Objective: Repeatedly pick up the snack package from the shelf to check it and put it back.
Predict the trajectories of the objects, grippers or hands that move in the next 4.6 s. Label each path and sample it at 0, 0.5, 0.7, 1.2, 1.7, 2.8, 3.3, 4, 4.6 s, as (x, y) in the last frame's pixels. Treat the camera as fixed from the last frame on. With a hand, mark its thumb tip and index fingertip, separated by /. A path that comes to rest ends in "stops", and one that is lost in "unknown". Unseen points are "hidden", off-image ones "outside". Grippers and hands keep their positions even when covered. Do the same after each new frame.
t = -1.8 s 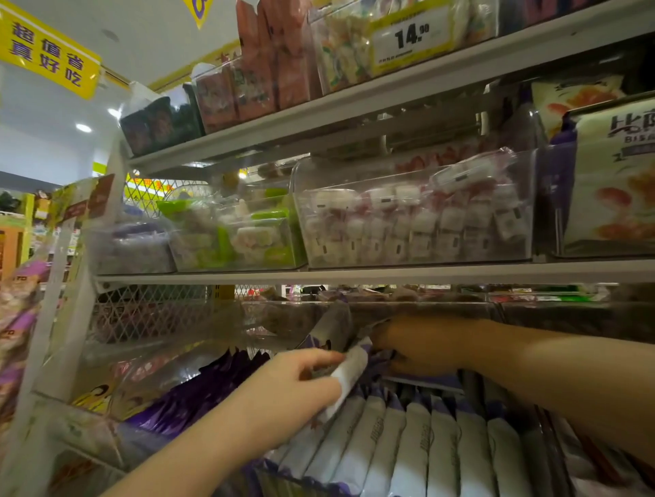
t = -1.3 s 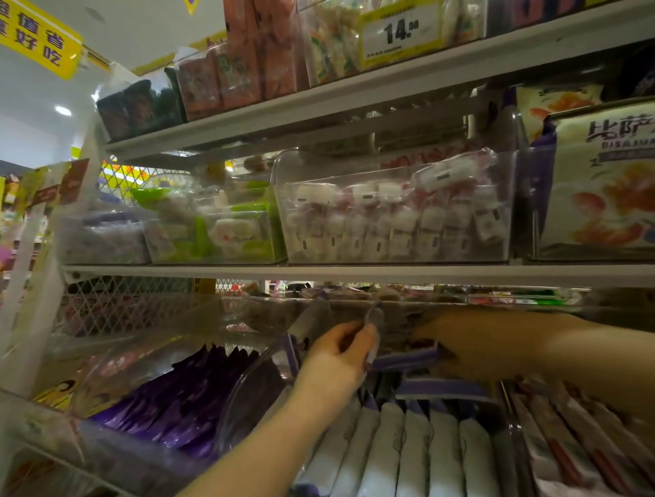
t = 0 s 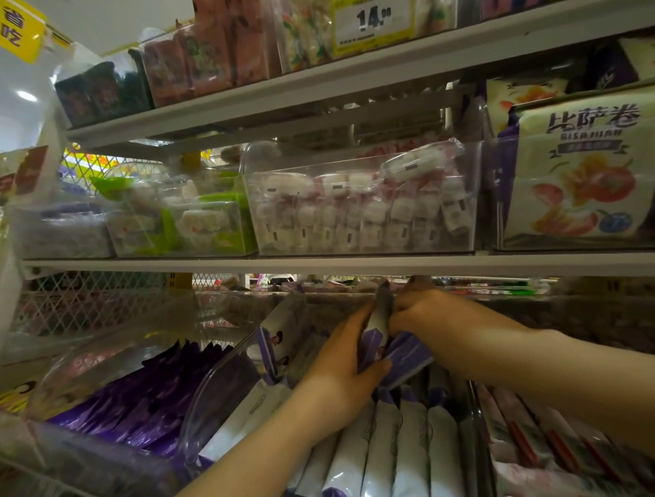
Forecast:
white and purple seaweed roll packet: (280, 333) (280, 333) (280, 333) (280, 333) (280, 333) (280, 333) (291, 320) (316, 343) (362, 425)
white and purple snack packet: (376, 328) (404, 323) (415, 321) (376, 309) (388, 310) (367, 342) hidden hidden (375, 325)
bunch of white and purple snack packets: (407, 357) (428, 349) (436, 342) (425, 322) (433, 344) (414, 374) (423, 331) stops
left hand: (391, 356)/(382, 297) (440, 373)/(415, 280) (423, 367)/(420, 286) (401, 336)/(387, 318) (419, 334)/(388, 274) (358, 363)/(370, 329) (287, 337)/(296, 305) (280, 310)/(300, 289) (296, 430)/(328, 418)
right hand: (416, 335)/(381, 330) (417, 356)/(391, 288) (424, 345)/(400, 281) (391, 338)/(379, 270) (424, 321)/(398, 263) (377, 354)/(356, 335) (350, 360)/(338, 344) (326, 365)/(309, 334) (394, 451)/(366, 421)

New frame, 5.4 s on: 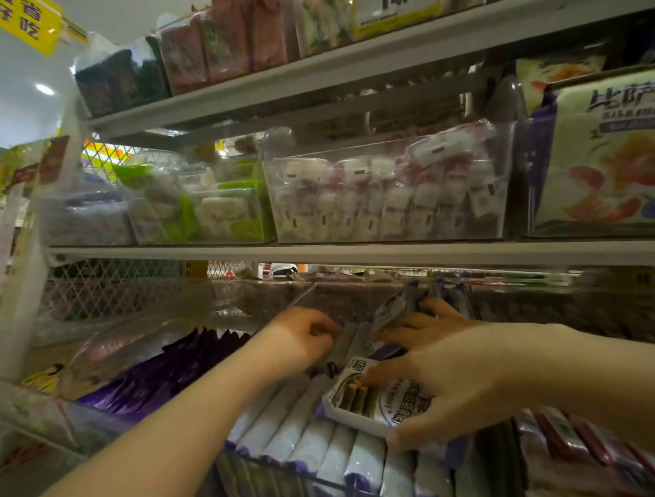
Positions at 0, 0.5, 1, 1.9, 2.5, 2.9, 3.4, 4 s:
white and purple seaweed roll packet: hidden hidden (316, 320) (220, 398) (223, 371) (147, 495) outside outside
white and purple seaweed roll packet: (394, 404) (386, 399) (386, 396) (386, 444) (401, 447) (411, 449) stops
left hand: (335, 336)/(350, 336) (342, 358)/(347, 341) (316, 305)/(314, 307) (197, 375)/(189, 383) (184, 469)/(190, 458) (80, 402)/(114, 363) (72, 421)/(103, 432) outside
right hand: (385, 435)/(347, 364) (381, 433)/(346, 364) (386, 417)/(357, 358) outside/(350, 389) (197, 343)/(182, 378) (173, 431)/(148, 417) (169, 400)/(112, 444) outside

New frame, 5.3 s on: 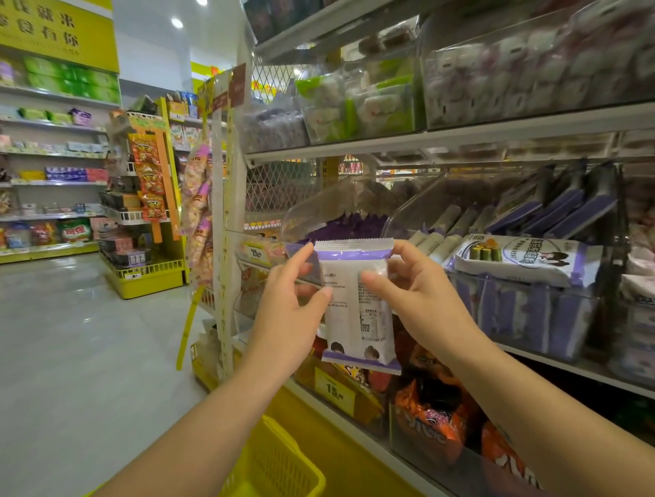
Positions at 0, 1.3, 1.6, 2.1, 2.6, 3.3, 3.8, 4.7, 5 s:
white and purple seaweed roll packet: (357, 304) (371, 321) (367, 320) (357, 274) (420, 215) hidden hidden hidden (454, 184)
white and purple snack packet: (520, 202) (520, 202) (520, 202) (520, 202) (520, 202) (475, 204) (481, 211) (476, 211) (475, 213)
left hand: (333, 282)/(320, 237) (353, 317)/(332, 253) (364, 348)/(338, 259) (401, 292)/(337, 232) (386, 236)/(417, 226) (445, 225)/(443, 228) (435, 226)/(447, 221) (450, 221)/(449, 224) (445, 187)/(459, 180)
right hand: (361, 270)/(360, 249) (351, 290)/(348, 264) (350, 281)/(347, 262) (355, 258)/(334, 250) (434, 276)/(395, 233) (491, 179)/(469, 180) (507, 186)/(481, 188) (499, 194)/(475, 194) (486, 205)/(475, 204)

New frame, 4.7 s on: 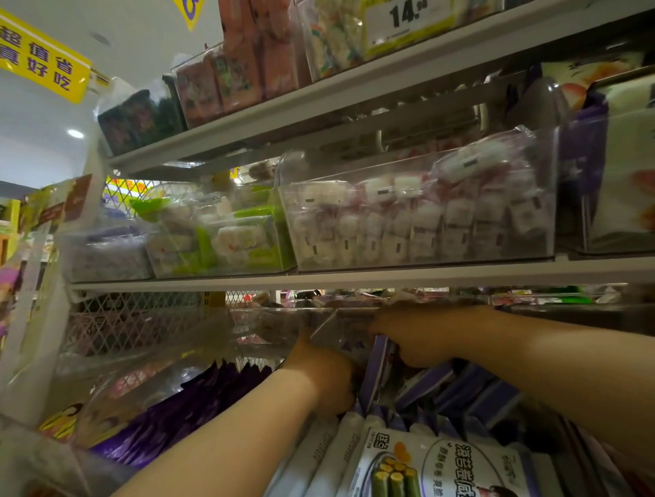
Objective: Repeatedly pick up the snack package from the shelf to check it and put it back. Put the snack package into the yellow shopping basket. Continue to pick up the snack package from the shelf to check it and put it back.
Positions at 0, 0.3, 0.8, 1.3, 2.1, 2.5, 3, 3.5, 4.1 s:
white and purple seaweed roll packet: hidden (338, 349) (292, 365) hidden hidden hidden outside hidden hidden
white and purple snack packet: (376, 369) (374, 374) (391, 385) (430, 413) hidden hidden hidden hidden hidden
left hand: (347, 382)/(347, 382) (334, 336)/(350, 325) (295, 335)/(312, 317) (136, 386)/(150, 370) outside outside outside outside outside
right hand: (398, 344)/(371, 342) (386, 360)/(373, 355) (347, 356)/(343, 352) outside/(130, 413) outside outside outside outside outside

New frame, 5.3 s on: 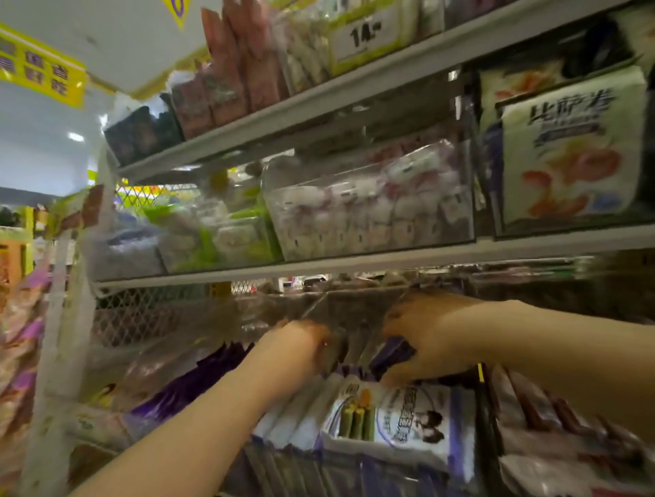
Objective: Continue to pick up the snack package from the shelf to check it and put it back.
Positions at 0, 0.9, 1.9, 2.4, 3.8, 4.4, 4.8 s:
white and purple seaweed roll packet: (332, 350) (342, 307) (263, 414) outside (242, 471) (213, 487) (214, 487)
left hand: (319, 350)/(327, 342) (341, 311)/(341, 284) (261, 489)/(273, 426) (230, 438)/(260, 410) (210, 495)/(254, 462) (198, 475)/(231, 398) (191, 479)/(199, 379)
right hand: (379, 385)/(380, 341) (384, 362)/(386, 348) (287, 383)/(274, 377) (266, 435)/(249, 414) (276, 487)/outside (250, 484)/(245, 408) outside/(231, 373)

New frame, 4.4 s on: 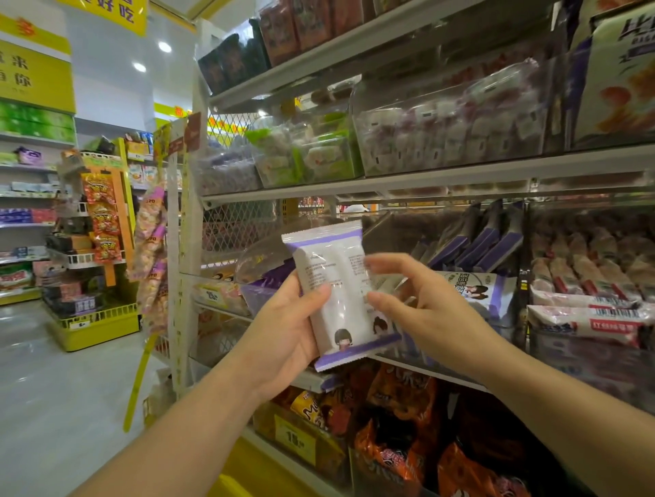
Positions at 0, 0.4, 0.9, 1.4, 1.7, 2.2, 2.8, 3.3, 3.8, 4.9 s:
white and purple seaweed roll packet: (471, 293) (471, 293) (471, 293) (471, 293) (471, 293) (471, 293) (471, 293) (471, 293) (471, 293) (394, 222)
white and purple seaweed roll packet: (340, 295) (341, 294) (342, 298) (341, 290) (335, 291) (333, 297) (332, 290) (347, 255) (339, 288) (335, 266)
left hand: (333, 286)/(343, 256) (327, 291)/(323, 242) (323, 293)/(305, 260) (349, 315)/(341, 272) (330, 295)/(309, 247) (322, 298)/(325, 262) (332, 308)/(301, 246) (358, 291)/(320, 237) (332, 294)/(340, 267) (320, 249)/(309, 220)
right hand: (364, 292)/(359, 255) (358, 304)/(352, 232) (368, 335)/(351, 260) (351, 322)/(356, 239) (338, 332)/(333, 250) (337, 339)/(324, 254) (339, 317)/(326, 250) (350, 286)/(351, 236) (373, 296)/(357, 279) (424, 252)/(396, 232)

